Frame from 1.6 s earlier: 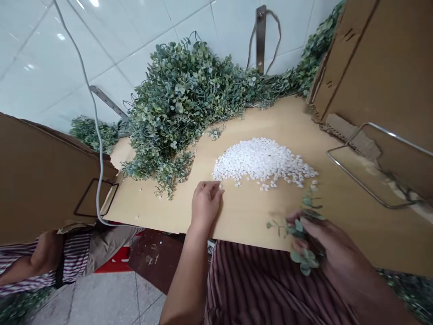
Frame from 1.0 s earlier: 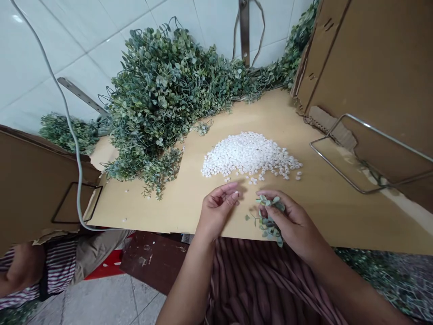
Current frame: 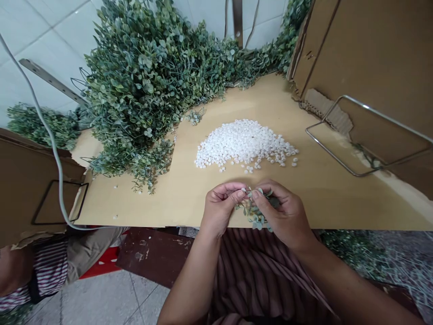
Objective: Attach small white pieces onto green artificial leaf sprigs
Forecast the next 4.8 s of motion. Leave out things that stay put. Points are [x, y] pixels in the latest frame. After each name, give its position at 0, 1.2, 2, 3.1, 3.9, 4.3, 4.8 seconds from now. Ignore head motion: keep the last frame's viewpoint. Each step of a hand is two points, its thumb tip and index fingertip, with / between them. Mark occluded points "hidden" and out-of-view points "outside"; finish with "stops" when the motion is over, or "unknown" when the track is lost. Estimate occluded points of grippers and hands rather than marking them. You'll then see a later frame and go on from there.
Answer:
green artificial leaf sprig: [259, 209] [258, 208] [257, 209] [258, 207] [259, 207] [252, 208] [247, 205]
small white bud piece: [244, 190] [249, 190] [250, 189] [253, 187] hidden hidden hidden
left hand: [249, 192]/[244, 187] [255, 192]/[247, 186] [257, 191]/[249, 186] [262, 188]/[254, 186] [243, 197]/[250, 197] [252, 197]/[260, 192] [219, 173]/[221, 168]
right hand: [251, 192]/[252, 201] [257, 191]/[259, 199] [256, 191]/[257, 199] [259, 189]/[259, 194] [309, 185]/[282, 205] [254, 202]/[251, 191] [252, 197]/[254, 209]

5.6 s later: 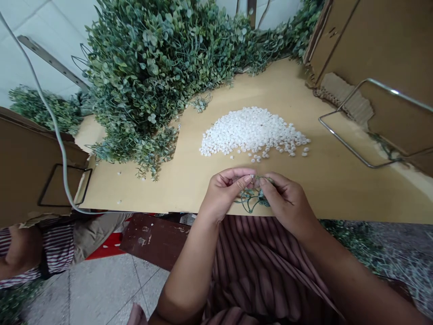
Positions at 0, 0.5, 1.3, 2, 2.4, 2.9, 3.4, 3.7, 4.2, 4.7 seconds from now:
left hand: [258, 179]/[255, 173] [250, 175]/[245, 172] [253, 179]/[248, 171] [253, 181]/[249, 175] [255, 182]/[251, 175] [256, 181]/[251, 174] [258, 182]/[253, 175] [259, 182]/[253, 176] [257, 180]/[254, 175] [259, 184]/[254, 181]
right hand: [260, 180]/[264, 196] [256, 182]/[253, 191] [255, 185]/[253, 192] [254, 186]/[254, 194] [256, 186]/[257, 195] [256, 185]/[257, 194] [256, 185]/[257, 195] [257, 184]/[255, 191] [258, 183]/[255, 191] [256, 188]/[256, 197]

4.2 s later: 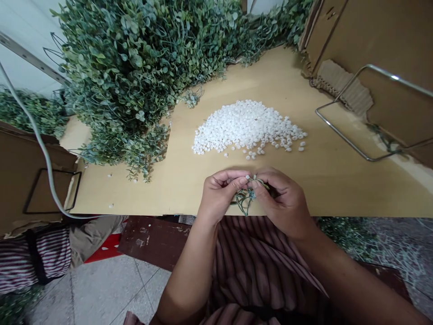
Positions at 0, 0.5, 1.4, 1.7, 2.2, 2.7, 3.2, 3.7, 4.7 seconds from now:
green artificial leaf sprig: [247, 193] [247, 199] [248, 200] [248, 201] [250, 201] [250, 199] [251, 199] [253, 200] [263, 190]
left hand: [252, 179]/[248, 174] [254, 184]/[249, 180] [251, 181]/[248, 177] [252, 183]/[248, 180] [257, 183]/[251, 180] [256, 179]/[251, 175] [253, 178]/[249, 175] [257, 178]/[253, 177] [260, 201]/[255, 186]
right hand: [252, 182]/[250, 190] [251, 187]/[252, 196] [251, 184]/[247, 196] [251, 183]/[249, 196] [251, 183]/[253, 196] [251, 181]/[253, 195] [251, 180]/[250, 194] [252, 179]/[250, 194] [304, 195]/[299, 175]

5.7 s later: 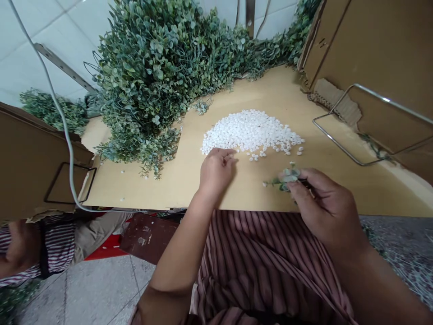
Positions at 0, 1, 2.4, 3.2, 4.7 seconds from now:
green artificial leaf sprig: [287, 180] [271, 196] stops
left hand: [232, 160]/[236, 154] [258, 184]/[252, 177] [254, 183]/[257, 179] [256, 184]/[254, 180] [261, 181]/[259, 181]
right hand: [288, 183]/[280, 185] [255, 186]/[255, 199] [258, 189]/[259, 200] stops

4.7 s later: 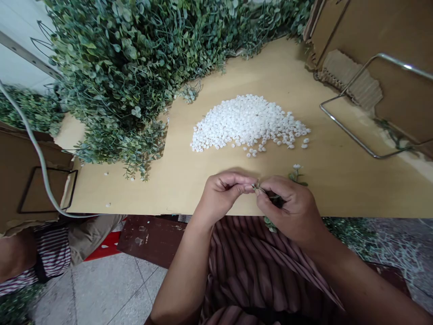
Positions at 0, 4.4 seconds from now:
left hand: [261, 185]/[259, 183] [127, 89]/[118, 79]
right hand: [259, 190]/[261, 200] [312, 202]/[286, 180]

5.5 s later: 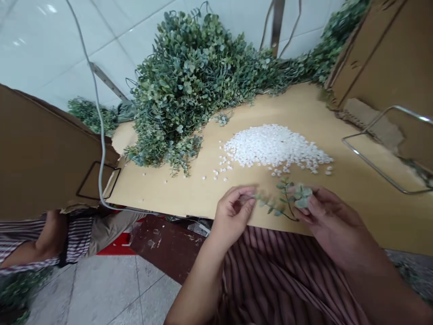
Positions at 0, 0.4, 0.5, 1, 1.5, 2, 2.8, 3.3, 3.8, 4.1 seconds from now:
green artificial leaf sprig: [284, 200] [283, 203] [280, 204] [284, 207] [286, 206] [289, 209] [292, 205] [294, 206] stops
small white bud piece: [204, 178] [205, 175] [211, 174] [275, 197] [277, 200] [279, 199] [284, 199] [288, 201] stops
left hand: [253, 198]/[255, 189] [201, 176]/[205, 174] [207, 174]/[209, 173] [284, 203]/[276, 197] [283, 205]/[278, 199] [286, 205]/[281, 196] [281, 205]/[291, 196] [287, 206]/[292, 203] [290, 206]/[292, 202] [291, 206]/[290, 203]
right hand: [307, 198]/[298, 193] [296, 200]/[294, 206] [294, 198]/[287, 204] [282, 209]/[272, 206] [286, 205]/[284, 212] [284, 207]/[279, 200] [289, 208]/[290, 214] [292, 208]/[292, 212] stops

